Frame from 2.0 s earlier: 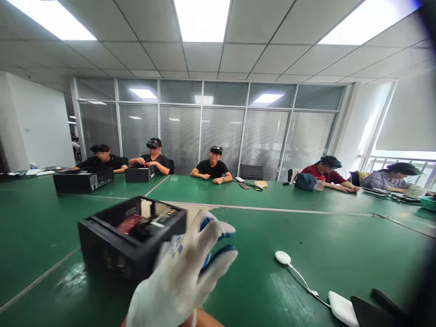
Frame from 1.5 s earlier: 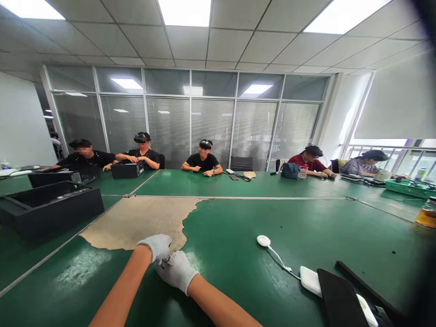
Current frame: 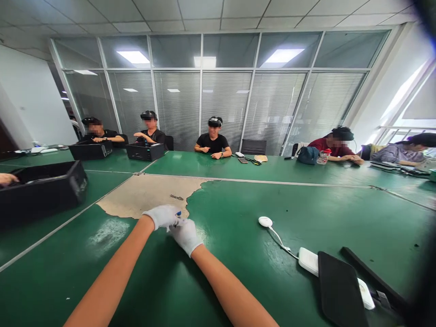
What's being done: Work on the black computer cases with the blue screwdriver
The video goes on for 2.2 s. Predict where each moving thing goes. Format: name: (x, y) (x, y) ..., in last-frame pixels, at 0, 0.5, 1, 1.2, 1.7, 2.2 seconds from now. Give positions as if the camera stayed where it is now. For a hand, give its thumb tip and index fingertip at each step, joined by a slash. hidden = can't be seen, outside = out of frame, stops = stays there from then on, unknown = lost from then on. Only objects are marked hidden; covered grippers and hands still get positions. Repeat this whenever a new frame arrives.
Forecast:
short black cable: (176, 197) (173, 193) (177, 209) (184, 206) (187, 211) (184, 213)
left hand: (180, 223)/(177, 217) (157, 192)/(157, 186) (178, 211)/(177, 215) (187, 201)/(185, 207) (192, 208)/(192, 208) (189, 210)/(186, 211)
right hand: (170, 220)/(170, 220) (176, 198)/(177, 197) (181, 214)/(185, 219) (190, 208)/(194, 214) (193, 215)/(195, 221) (191, 221)/(198, 223)

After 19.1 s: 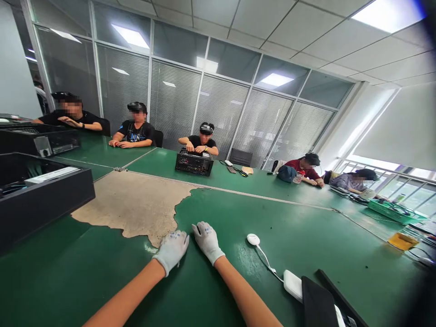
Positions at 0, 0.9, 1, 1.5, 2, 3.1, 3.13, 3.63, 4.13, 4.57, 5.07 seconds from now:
left hand: (186, 246)/(184, 240) (178, 242)/(185, 239) (179, 242)/(185, 238) (190, 234)/(183, 247) (190, 233)/(184, 246) (187, 239)/(188, 242) (188, 238)/(187, 242) (185, 240)/(188, 241) (186, 240)/(188, 244) (186, 240)/(188, 243) (184, 232)/(187, 231)
right hand: (194, 229)/(193, 232) (202, 230)/(197, 225) (200, 228)/(197, 225) (208, 218)/(207, 228) (215, 218)/(213, 224) (206, 219)/(205, 231) (206, 219)/(205, 231) (204, 219)/(205, 231) (202, 221)/(204, 231) (206, 221)/(204, 226) unknown

